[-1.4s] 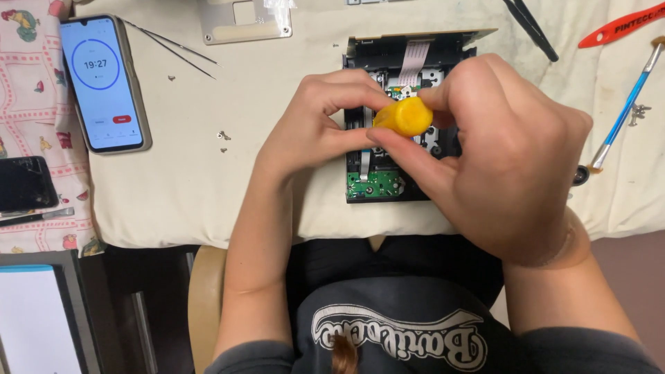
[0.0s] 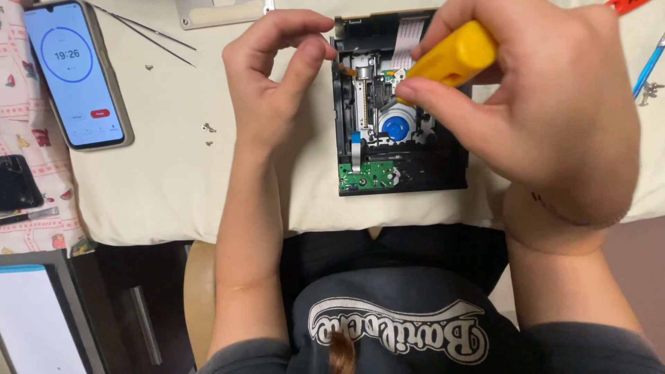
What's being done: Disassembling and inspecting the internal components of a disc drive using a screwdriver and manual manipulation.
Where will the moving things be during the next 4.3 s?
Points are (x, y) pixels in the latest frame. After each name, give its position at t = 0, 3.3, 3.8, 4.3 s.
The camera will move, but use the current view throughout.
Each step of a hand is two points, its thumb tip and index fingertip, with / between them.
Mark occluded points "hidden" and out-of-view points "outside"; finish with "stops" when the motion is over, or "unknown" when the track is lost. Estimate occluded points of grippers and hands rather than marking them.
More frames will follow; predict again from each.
left hand: (320, 40)/(328, 28) (350, 108)/(375, 89) (381, 109)/(379, 73) (365, 81)/(370, 65)

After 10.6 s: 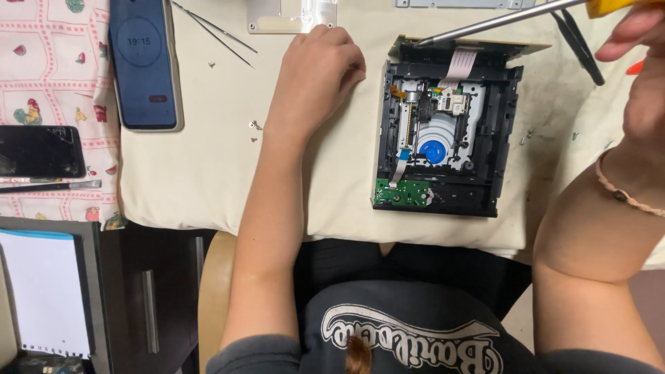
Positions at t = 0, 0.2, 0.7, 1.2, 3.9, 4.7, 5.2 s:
yellow-handled screwdriver: (582, 4) (575, 0) (545, 14) (543, 13) (467, 64) (464, 72) (482, 73)
opened black disc drive: (445, 133) (445, 133) (445, 133) (445, 133) (451, 126) (458, 124) (459, 130)
left hand: (357, 69)/(356, 73) (388, 54)/(387, 48) (395, 62)/(374, 31) (394, 61)/(374, 35) (399, 88)/(400, 91) (454, 102)/(463, 59) (459, 100)/(458, 81)
right hand: outside/(633, 25) outside outside outside (489, 20)/(511, 48) (485, 66)/(497, 41) (448, 76)/(513, 36)

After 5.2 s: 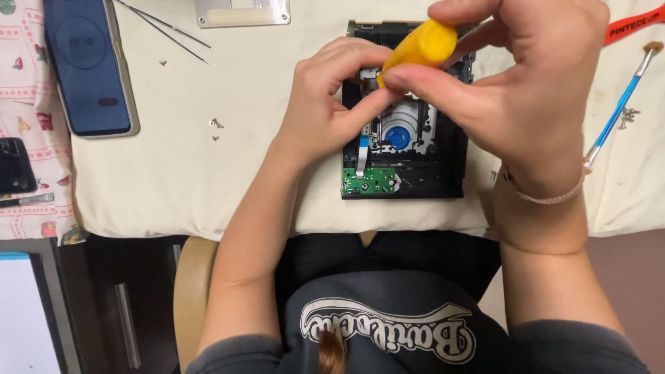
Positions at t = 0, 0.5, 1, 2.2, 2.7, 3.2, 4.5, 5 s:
yellow-handled screwdriver: (414, 56) (420, 75) (408, 70) (388, 84) (389, 74) (392, 85) (420, 71) (413, 58)
left hand: (400, 86)/(397, 67) (391, 100)/(387, 78) (392, 92)/(387, 73) (394, 97)/(389, 73) (394, 89)/(380, 75) (394, 100)/(399, 47) (400, 93)/(384, 87) (402, 113)/(389, 43)
right hand: (382, 62)/(438, 18) (371, 68)/(435, 55) (370, 66)/(448, 43) (399, 86)/(378, 51) (392, 86)/(359, 30) (386, 104)/(358, 52) (369, 54)/(434, 55) (373, 73)/(392, 33)

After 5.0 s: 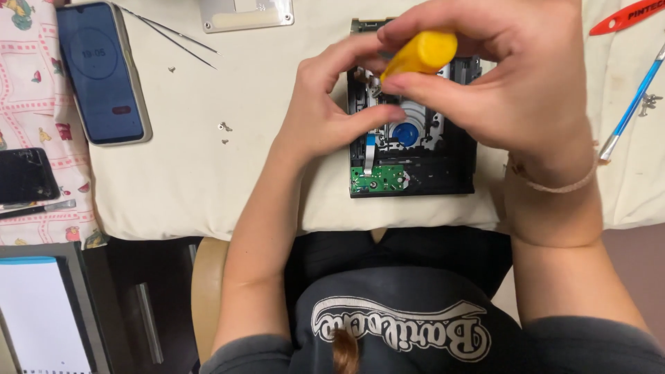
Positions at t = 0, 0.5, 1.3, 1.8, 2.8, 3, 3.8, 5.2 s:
yellow-handled screwdriver: (416, 58) (419, 78) (402, 71) (410, 64) (415, 56) (424, 53) (392, 58) (463, 96)
left hand: (407, 112)/(391, 42) (393, 94)/(395, 79) (385, 93)/(380, 71) (379, 88)/(397, 64) (380, 83)/(405, 52) (406, 112)/(394, 60) (372, 84)/(390, 69) (383, 60)/(380, 52)
right hand: (376, 75)/(393, 34) (395, 107)/(377, 60) (355, 81)/(433, 54) (375, 79)/(401, 51) (382, 53)/(407, 32) (368, 43)/(435, 51) (353, 74)/(409, 47) (430, 84)/(483, 69)

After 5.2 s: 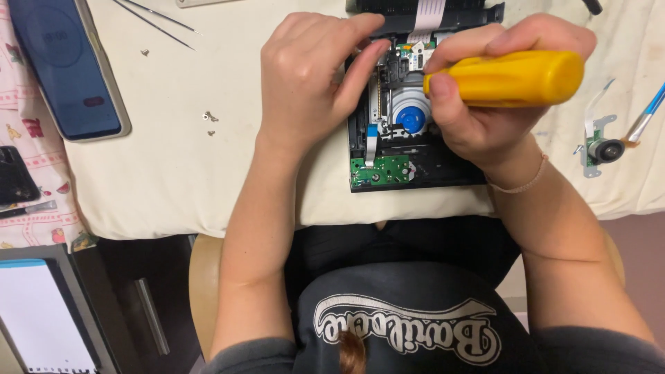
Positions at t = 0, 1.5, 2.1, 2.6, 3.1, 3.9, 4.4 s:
yellow-handled screwdriver: (478, 81) (480, 56) (505, 46) (600, 26) (601, 88) (584, 85) (546, 52)
left hand: (382, 37)/(379, 27) (362, 115)/(375, 115) (372, 114)/(377, 120) (360, 17)/outside (357, 6)/(365, 4) (368, 7)/(356, 33) unknown
right hand: (438, 66)/(505, 48) (435, 45)/(487, 25) (467, 26)/(518, 13) outside (584, 90)/(659, 76) (613, 87)/(648, 60) (537, 43)/(562, 30)

